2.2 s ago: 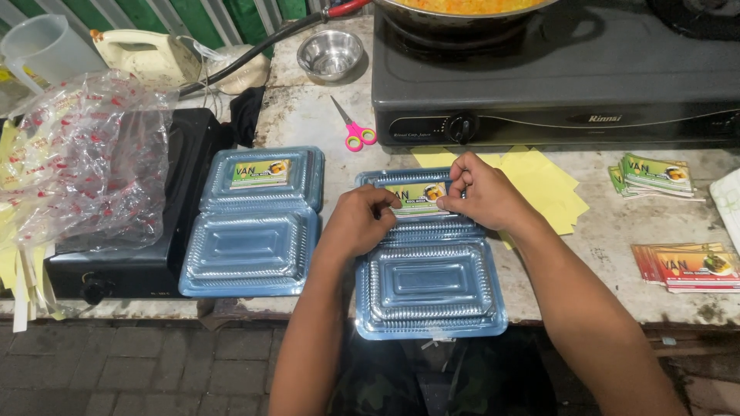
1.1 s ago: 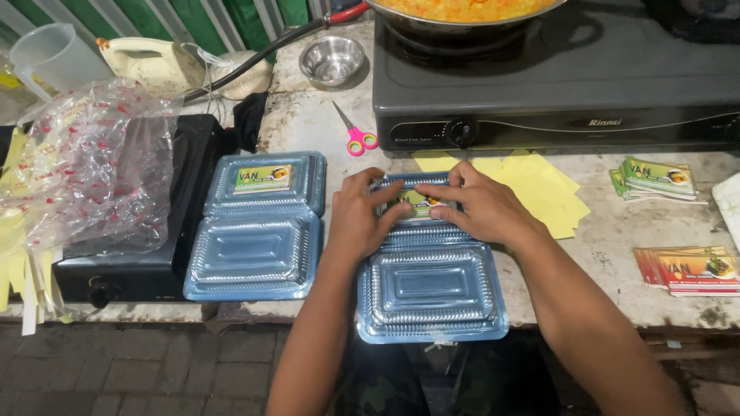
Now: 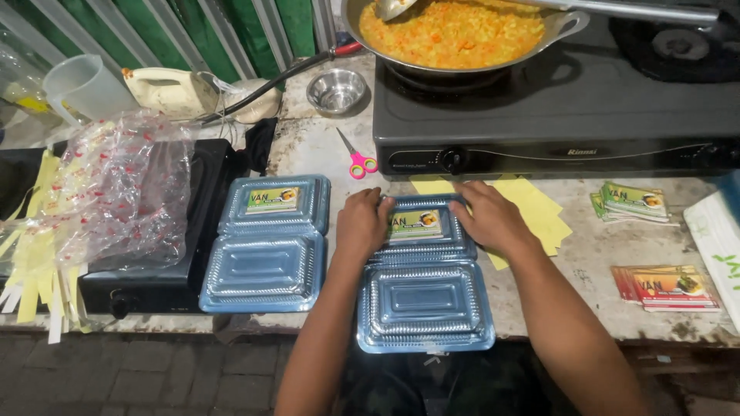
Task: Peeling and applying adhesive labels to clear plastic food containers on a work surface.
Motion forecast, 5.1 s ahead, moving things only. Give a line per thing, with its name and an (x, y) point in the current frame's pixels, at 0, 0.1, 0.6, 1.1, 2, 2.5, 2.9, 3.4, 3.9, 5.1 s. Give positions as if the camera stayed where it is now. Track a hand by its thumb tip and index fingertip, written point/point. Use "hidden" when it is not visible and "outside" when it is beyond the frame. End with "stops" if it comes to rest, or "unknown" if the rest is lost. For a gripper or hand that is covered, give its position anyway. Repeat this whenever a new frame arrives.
green VAN sticker label: (414, 225) (414, 225) (414, 225) (414, 225) (414, 225) (414, 225) (426, 226) (413, 226) (412, 252) (393, 238)
clear clamshell container with green label: (420, 269) (420, 269) (420, 269) (420, 269) (420, 269) (420, 269) (423, 270) (422, 271) (419, 281) (435, 273)
left hand: (391, 198)/(381, 192) (393, 199)/(383, 195) (385, 202)/(382, 198) (378, 211)/(379, 199) (379, 206)/(381, 197) (382, 203)/(380, 197) (418, 215)/(405, 185) (401, 188)/(401, 187) (417, 243)/(390, 236) (363, 224)/(358, 227)
right hand: (452, 206)/(453, 190) (451, 208)/(451, 194) (452, 210)/(455, 194) (450, 211)/(457, 195) (457, 197)/(455, 193) (457, 199)/(457, 195) (459, 190)/(462, 187) (473, 182)/(447, 197) (437, 253)/(418, 223) (451, 254)/(421, 243)

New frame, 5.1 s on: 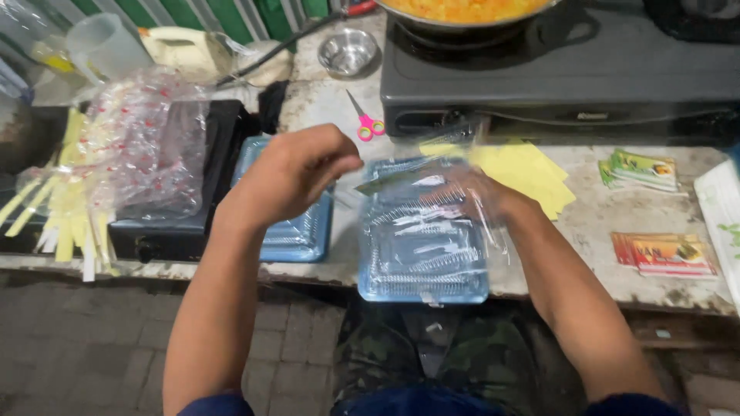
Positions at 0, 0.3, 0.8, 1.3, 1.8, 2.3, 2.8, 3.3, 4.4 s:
green VAN sticker label: (391, 181) (326, 154) (272, 150) (284, 159) (284, 159) (284, 159) (284, 159) (284, 159) (289, 146)
clear clamshell container with green label: (428, 214) (338, 194) (277, 192) (281, 192) (282, 193) (282, 193) (282, 193) (282, 193) (276, 187)
clear clamshell container with green label: (287, 220) (287, 220) (287, 220) (287, 220) (287, 220) (287, 220) (287, 220) (287, 220) (273, 202)
left hand: (361, 163)/(356, 166) (271, 106)/(270, 117) (254, 118)/(236, 117) (296, 229)/(295, 196) (299, 228)/(295, 195) (310, 236)/(297, 198) (290, 264)/(275, 223) (292, 265)/(275, 221) (263, 212)/(224, 188)
right hand: (452, 210)/(423, 199) (433, 209)/(419, 197) (430, 211)/(416, 197) (427, 214)/(415, 202) (519, 248)/(515, 227) (648, 275)/(658, 235) (639, 276)/(644, 237) (649, 283)/(652, 245) (388, 293)/(384, 247)

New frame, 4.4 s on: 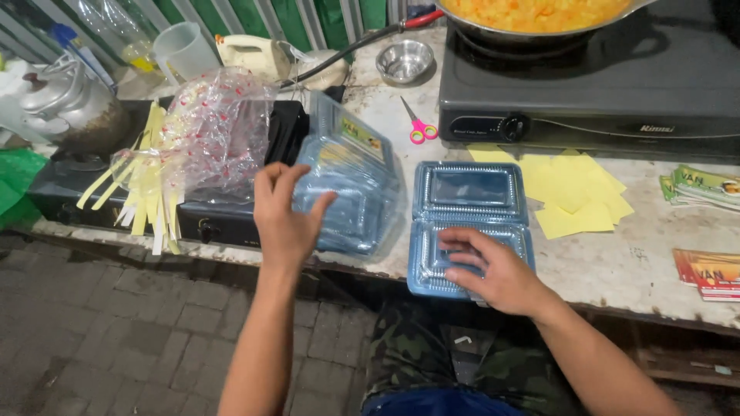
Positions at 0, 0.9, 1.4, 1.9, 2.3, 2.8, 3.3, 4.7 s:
green VAN sticker label: (361, 136) (496, 154) (486, 151) (464, 149) (400, 130) hidden hidden (557, 117)
clear clamshell container with green label: (345, 173) (475, 195) (469, 195) (448, 196) (400, 184) (424, 185) (425, 198) (578, 172)
clear clamshell container with green label: (345, 185) (475, 195) (468, 195) (447, 196) (407, 187) (434, 185) (430, 198) (600, 170)
left hand: (335, 194)/(307, 167) (449, 272)/(456, 243) (450, 270)/(461, 245) (420, 266)/(430, 242) (381, 249)/(398, 233) (387, 261)/(394, 237) (386, 253)/(402, 242) (342, 211)/(329, 182)
right hand: (446, 278)/(442, 235) (468, 219)/(467, 192) (449, 265)/(469, 182) (435, 258)/(452, 230) (446, 245)/(453, 236) (439, 263)/(448, 230) (456, 248)/(461, 216) (622, 219)/(638, 184)

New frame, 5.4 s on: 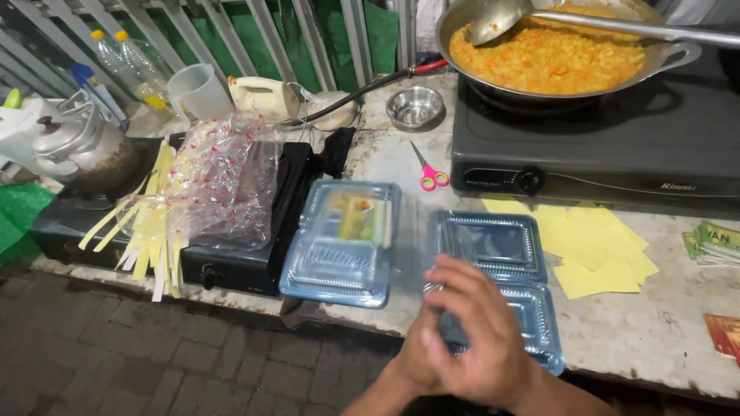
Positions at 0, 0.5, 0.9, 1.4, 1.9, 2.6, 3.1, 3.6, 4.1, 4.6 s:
green VAN sticker label: (358, 218) (473, 227) (493, 220) (630, 258) (614, 265) (670, 272) (643, 254) (625, 249) stops
clear clamshell container with green label: (376, 260) (470, 268) (489, 270) (618, 318) (605, 324) (651, 324) (629, 304) (614, 297) (609, 290) (626, 320)
clear clamshell container with green label: (376, 260) (470, 268) (489, 270) (618, 318) (605, 324) (651, 324) (629, 304) (614, 297) (609, 290) (626, 320)
stack of unlabeled bluish clamshell containers: (497, 285) (497, 285) (497, 285) (488, 284) (495, 295) (457, 295) (455, 293) (446, 297) (443, 298) (453, 299)
left hand: (456, 327)/(467, 288) (381, 325)/(373, 283) (409, 329)/(413, 295) (458, 332)/(435, 311) (466, 377)/(444, 355) (406, 353)/(404, 332) (406, 350)/(400, 313) (392, 343)/(383, 325) (379, 347)/(380, 326) (392, 346)/(401, 322)
right hand: (428, 326)/(427, 295) (549, 287)/(554, 246) (560, 280)/(570, 244) (706, 336)/(727, 306) (683, 337)/(700, 309) outside (722, 329)/(735, 306) (703, 311)/(695, 288) (666, 322)/(678, 295) (630, 391)/(629, 327)

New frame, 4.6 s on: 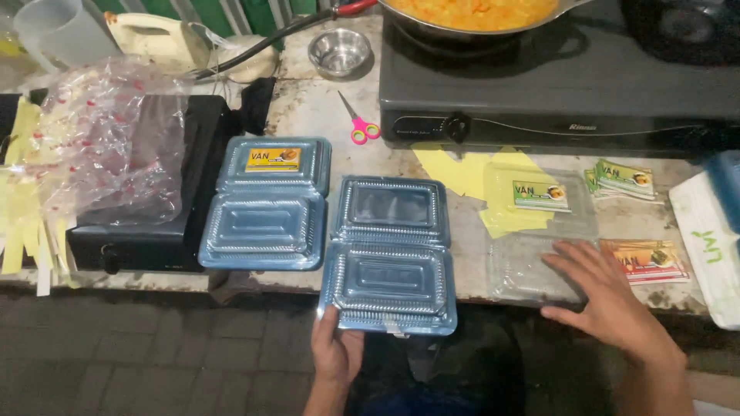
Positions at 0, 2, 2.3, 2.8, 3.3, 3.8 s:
stack of unlabeled bluish clamshell containers: (390, 251) hidden outside stops
stack of bluish clamshell containers with yellow label: (267, 200) (524, 215) (725, 293) outside outside outside
left hand: (332, 305)/(341, 280) (479, 289)/(505, 194) outside outside outside outside
right hand: (545, 313)/(545, 258) outside/(653, 257) outside outside outside outside

